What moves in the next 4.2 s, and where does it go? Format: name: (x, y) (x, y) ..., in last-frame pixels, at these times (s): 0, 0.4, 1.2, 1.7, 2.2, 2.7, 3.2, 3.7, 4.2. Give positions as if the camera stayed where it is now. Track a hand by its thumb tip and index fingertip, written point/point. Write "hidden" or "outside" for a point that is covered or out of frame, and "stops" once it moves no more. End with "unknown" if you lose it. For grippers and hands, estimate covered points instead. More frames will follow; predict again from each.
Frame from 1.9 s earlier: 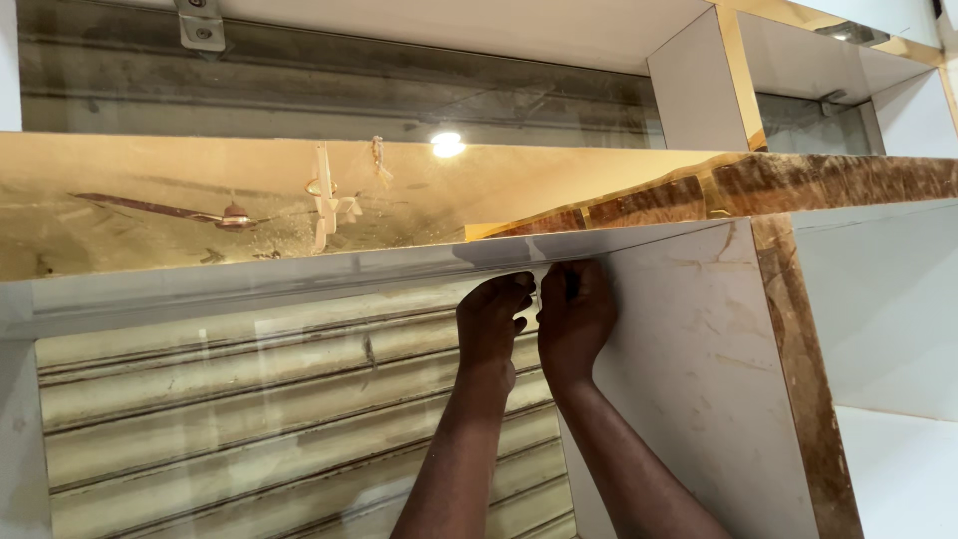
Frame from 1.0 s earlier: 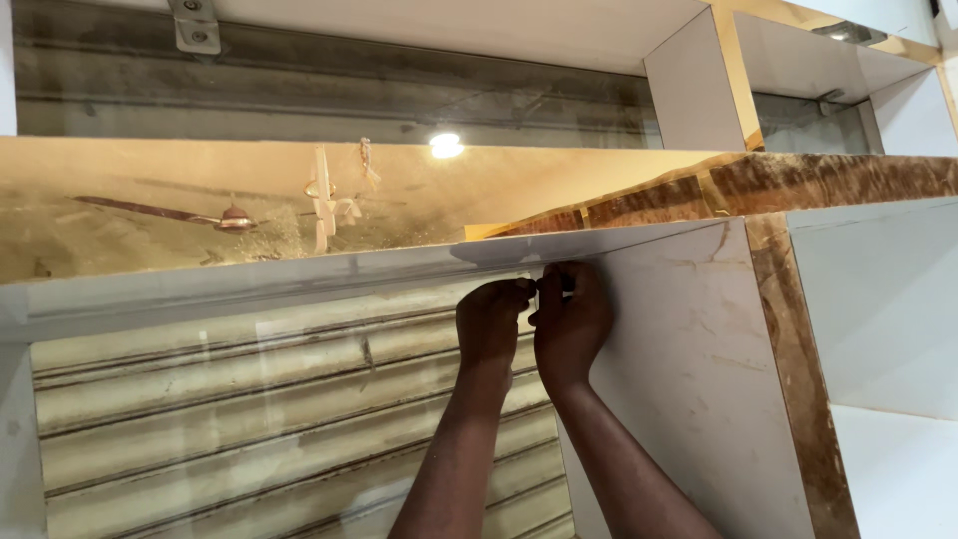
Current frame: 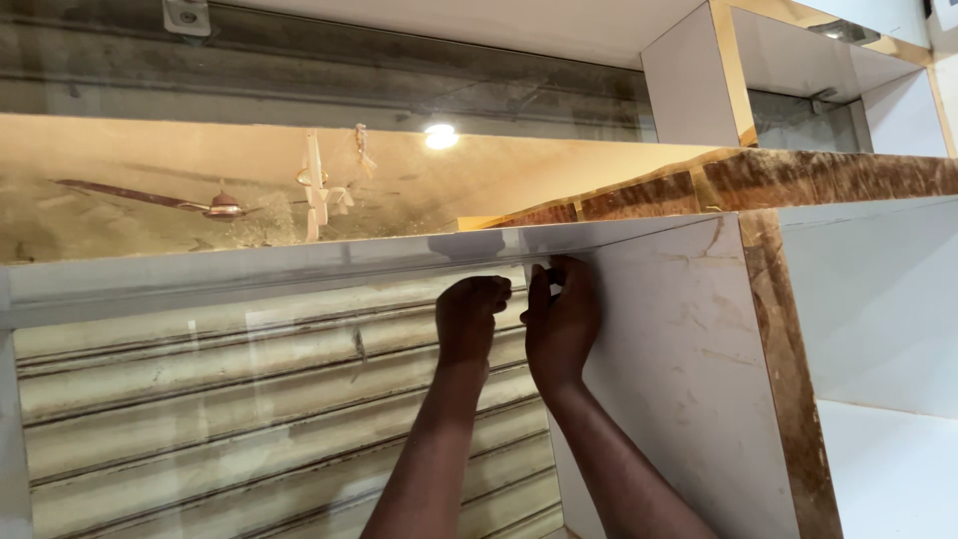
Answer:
left hand: (499, 283)/(507, 285) (506, 276)/(519, 278) (518, 272)/(526, 276) (518, 274)/(524, 284) (545, 275)/(506, 279) (522, 268)/(515, 285) (526, 281)/(511, 291) (514, 267)/(508, 283) (509, 283)/(497, 299)
right hand: (537, 271)/(551, 266) (532, 274)/(536, 278) (533, 286)/(548, 262) (542, 263)/(533, 269) (538, 282)/(517, 283) (537, 285)/(514, 285) (535, 268)/(527, 274) (521, 294)/(502, 289) (510, 273)/(501, 283)

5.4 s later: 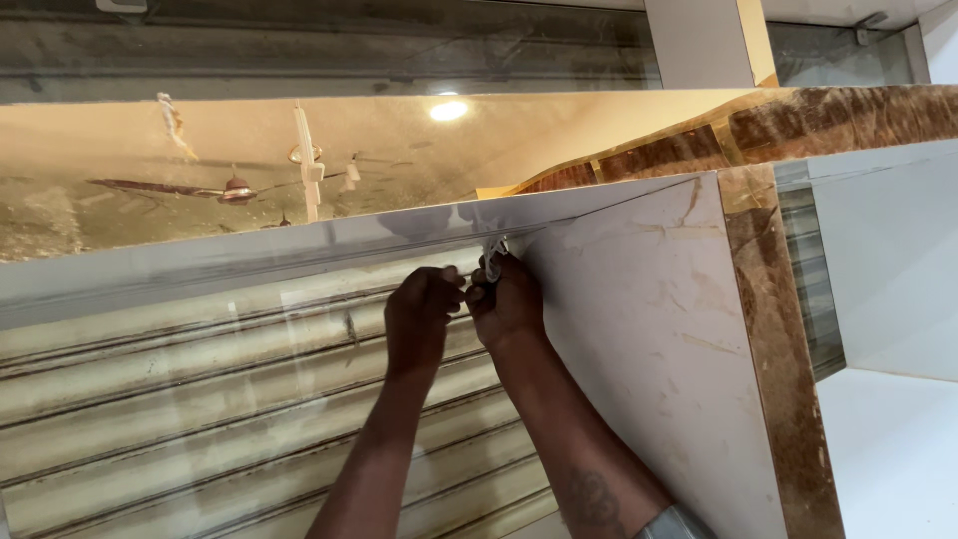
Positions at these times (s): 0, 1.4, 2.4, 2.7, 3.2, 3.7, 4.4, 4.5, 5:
clear adhesive tape strip: (491, 262) (474, 264) (487, 254) (491, 254) (488, 253) (486, 261) (468, 263) (463, 280) (446, 305)
left hand: (453, 270)/(457, 280) (463, 290)/(447, 299) (476, 254)/(458, 278) (480, 263)/(464, 283) (480, 267)/(462, 286) (475, 277)/(462, 290) (467, 284)/(450, 294) (463, 288)/(450, 296) (426, 324)/(434, 323)
right hand: (497, 252)/(493, 256) (503, 248)/(495, 255) (508, 267)/(507, 267) (520, 243)/(517, 245) (511, 246)/(509, 246) (513, 246)/(514, 251) (507, 269)/(508, 271) (468, 272)/(484, 269) (451, 304)/(459, 303)

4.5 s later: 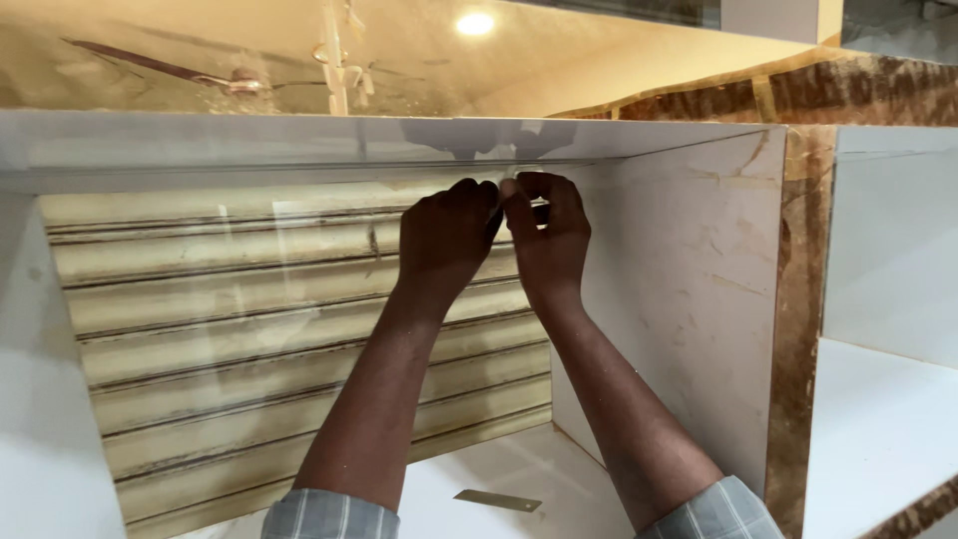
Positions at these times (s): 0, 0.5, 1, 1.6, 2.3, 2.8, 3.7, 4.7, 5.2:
clear adhesive tape strip: (501, 195) (483, 215) (477, 202) (459, 205) (414, 207) (421, 208) (437, 186) (416, 183) (392, 203)
left hand: (499, 204)/(485, 210) (463, 230)/(468, 232) (465, 180)/(450, 212) (458, 221)/(445, 250) (436, 215)/(421, 235) (437, 205)/(423, 226) (482, 183)/(456, 197) (444, 191)/(433, 195) (395, 236)/(383, 232)
right hand: (510, 185)/(523, 188) (488, 214)/(496, 215) (484, 241)/(481, 221) (472, 180)/(461, 193) (433, 239)/(414, 254) (504, 200)/(487, 211) (476, 200)/(466, 207) (461, 204)/(457, 207) (422, 208)/(410, 182)

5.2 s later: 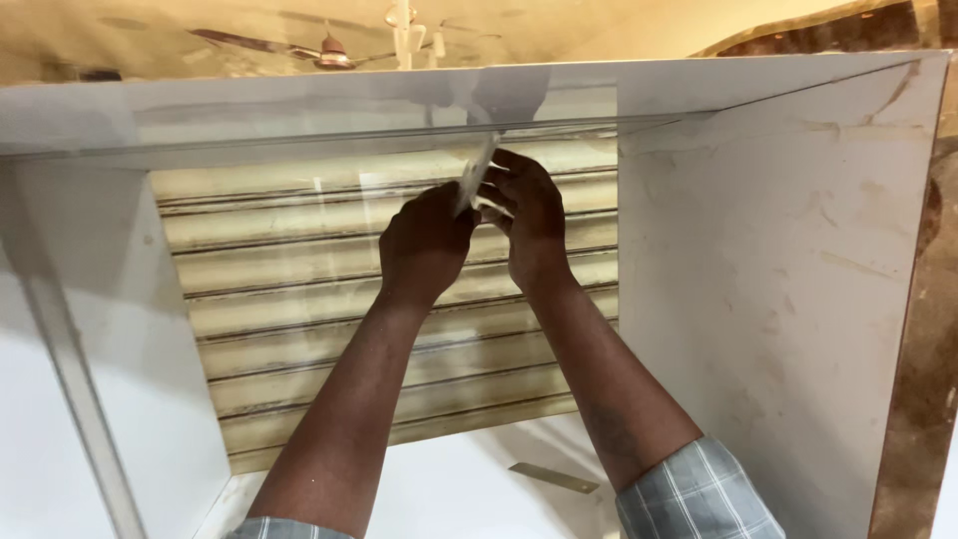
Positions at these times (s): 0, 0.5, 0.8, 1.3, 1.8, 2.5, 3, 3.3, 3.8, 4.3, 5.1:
clear adhesive tape strip: (474, 175) (482, 182) (469, 177) (430, 165) (365, 195) (307, 220) (295, 219) (285, 226) (236, 279) (191, 412) (295, 497)
left hand: (477, 209)/(466, 205) (483, 244)/(471, 240) (467, 188)/(436, 190) (423, 187)/(404, 210) (353, 244)/(337, 266) (306, 277)/(261, 247) (328, 236)/(274, 233) (295, 243)/(304, 284) (243, 334)/(257, 373) (181, 451)/(208, 479) (249, 472)/(264, 495)
right hand: (504, 180)/(493, 154) (487, 157)/(483, 168) (480, 175)/(472, 187) (424, 224)/(419, 223) (357, 278)/(355, 262) (294, 362)/(296, 346) (282, 417)/(284, 377) (287, 441)/(292, 415) (283, 511)/(290, 484) outside (272, 350)/(279, 272)

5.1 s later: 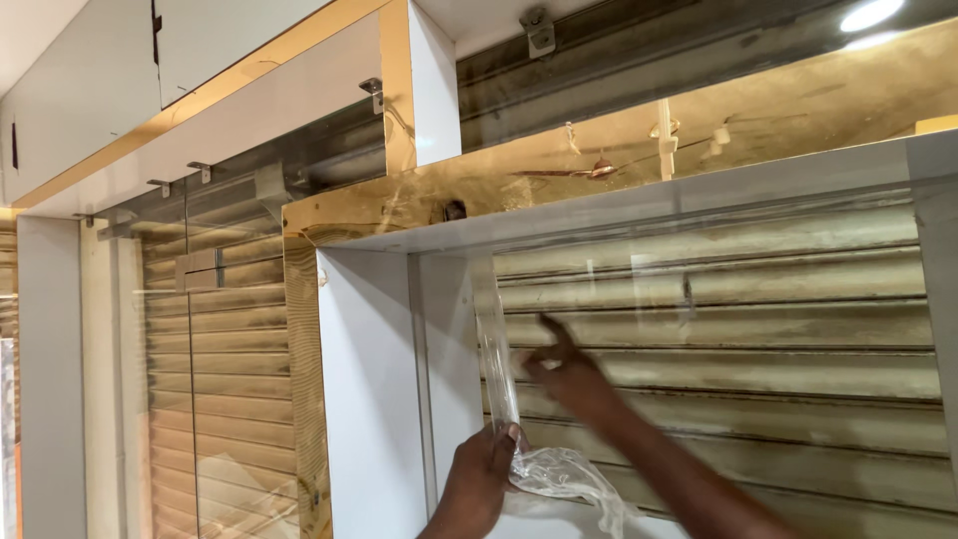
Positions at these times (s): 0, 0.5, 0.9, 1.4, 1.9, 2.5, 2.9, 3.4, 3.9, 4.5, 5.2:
clear adhesive tape strip: (531, 457) (518, 486) (512, 462) (505, 431) (522, 447) (496, 429) (487, 362) (506, 399) stops
left hand: (508, 428)/(518, 449) (508, 455)/(522, 463) (521, 496)/(530, 502) (512, 444)/(490, 407) (495, 414)/(492, 416) (468, 391)/(478, 384) (458, 324)/(482, 318) (444, 267)/(450, 258) (420, 290)/(427, 285) (417, 281)/(413, 267) (402, 267)/(407, 258)
right hand: (533, 364)/(547, 317) (499, 408)/(478, 349) (494, 448)/(478, 433) (523, 414)/(527, 420) (526, 389)/(505, 385) (492, 416)/(481, 399) (500, 350)/(507, 322) (510, 369)/(505, 364) (515, 367)/(509, 359) (509, 361)/(500, 364) (510, 370)/(504, 371)

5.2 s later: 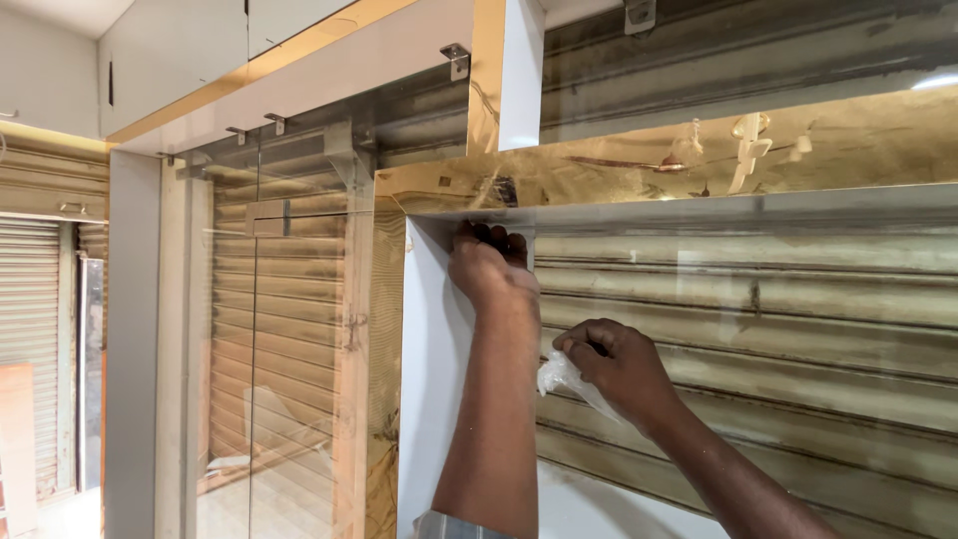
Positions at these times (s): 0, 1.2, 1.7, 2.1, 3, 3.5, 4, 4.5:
clear adhesive tape strip: (566, 377) (581, 363) (570, 348) (503, 278) (500, 301) (537, 296) (500, 280) (497, 286)
left hand: (469, 228)/(476, 220) (488, 223)/(493, 221) (474, 282)/(487, 280) (499, 310)/(506, 309) (492, 244)/(502, 229) (486, 274)/(498, 277) (498, 326)/(515, 326) (493, 329)/(517, 318)
right hand: (569, 346)/(560, 347) (588, 333)/(577, 334) (557, 289)/(563, 284) (512, 231)/(515, 225) (507, 255)/(510, 253) (549, 253)/(542, 245) (502, 240)/(503, 236) (506, 246)/(503, 239)

